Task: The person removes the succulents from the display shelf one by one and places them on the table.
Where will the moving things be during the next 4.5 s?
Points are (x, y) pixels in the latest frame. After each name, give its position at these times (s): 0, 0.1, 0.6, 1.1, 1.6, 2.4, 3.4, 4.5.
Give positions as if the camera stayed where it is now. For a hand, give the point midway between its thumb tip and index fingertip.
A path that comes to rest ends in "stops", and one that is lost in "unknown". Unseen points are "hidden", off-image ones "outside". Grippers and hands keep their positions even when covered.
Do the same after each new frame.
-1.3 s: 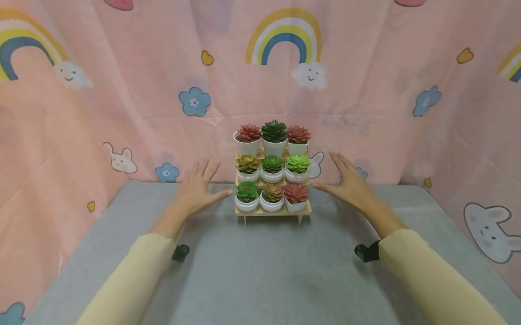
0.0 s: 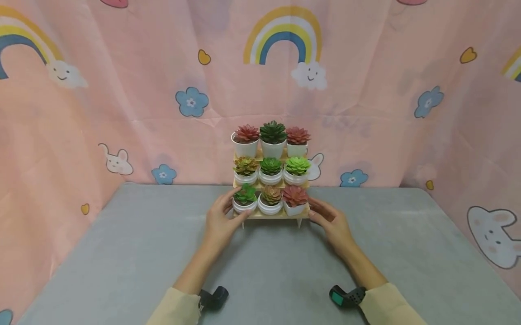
small green succulent in round white pot: (245, 200) (245, 200) (243, 200) (242, 201) (226, 195) (222, 182) (221, 184) hidden
left hand: (254, 198) (254, 198) (252, 200) (251, 200) (236, 195) (232, 180) (232, 182) (256, 173)

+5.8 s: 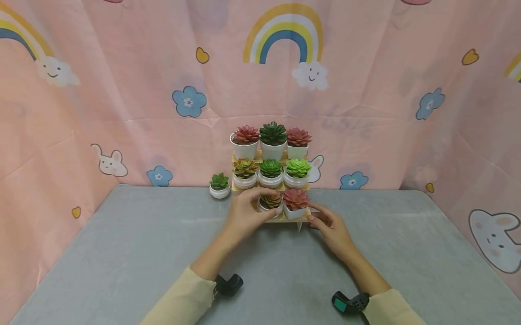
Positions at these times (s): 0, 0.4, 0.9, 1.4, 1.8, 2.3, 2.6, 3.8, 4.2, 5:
brownish succulent in round white pot: (270, 204) (271, 204) (271, 206) (270, 199) (244, 177) (208, 165) (200, 168) (198, 188) stops
left hand: (285, 201) (287, 206) (286, 206) (285, 200) (258, 178) (225, 165) (217, 168) (213, 187) (213, 188) (217, 174)

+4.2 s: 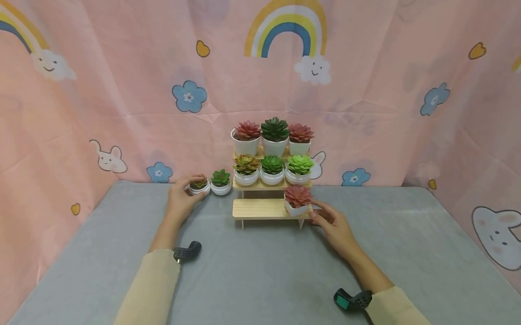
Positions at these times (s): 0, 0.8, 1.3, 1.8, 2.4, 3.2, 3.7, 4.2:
red succulent in angular white pot: (297, 200) (297, 200) (297, 200) (297, 200) (297, 200) (299, 202) (296, 200) (269, 193)
left hand: (214, 185) (218, 171) (241, 165) (281, 180) (310, 194) (311, 203) (305, 200) (279, 195)

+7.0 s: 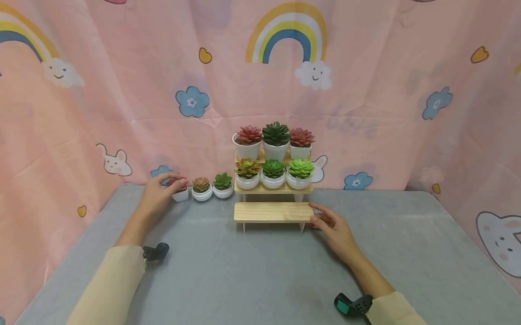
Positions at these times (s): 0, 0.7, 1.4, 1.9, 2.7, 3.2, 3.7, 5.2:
yellow-green succulent in round white pot: (247, 173) (247, 173) (247, 173) (247, 174) (248, 176) (242, 181) (220, 190) (220, 205)
left hand: (193, 178) (233, 164) (255, 161) (262, 169) (262, 174) (255, 179) (234, 189) (233, 203)

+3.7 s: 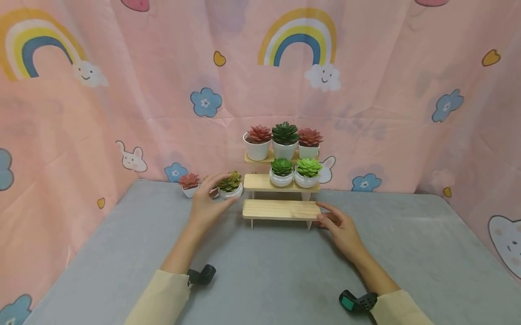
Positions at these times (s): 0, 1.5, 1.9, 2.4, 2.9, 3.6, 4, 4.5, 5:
yellow-green succulent in round white pot: (230, 186) (230, 201) stops
left hand: (243, 186) (242, 200) (244, 196) (241, 198) (242, 186) (283, 170) (293, 171) (295, 175) (290, 178)

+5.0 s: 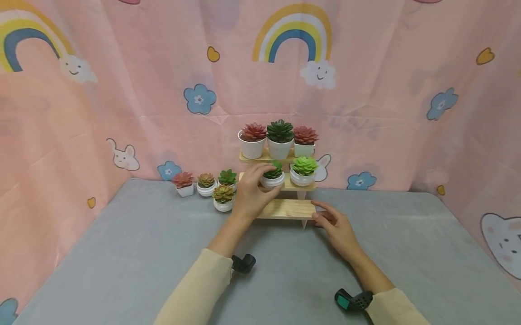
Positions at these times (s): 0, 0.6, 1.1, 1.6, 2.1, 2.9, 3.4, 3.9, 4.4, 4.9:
green rosette succulent in round white pot: (273, 175) (235, 178) (211, 184) (199, 185) (198, 193) (201, 200) stops
left hand: (285, 177) (248, 180) (224, 188) (212, 188) (210, 196) (212, 199) (212, 195) (242, 179) (288, 167) (317, 170)

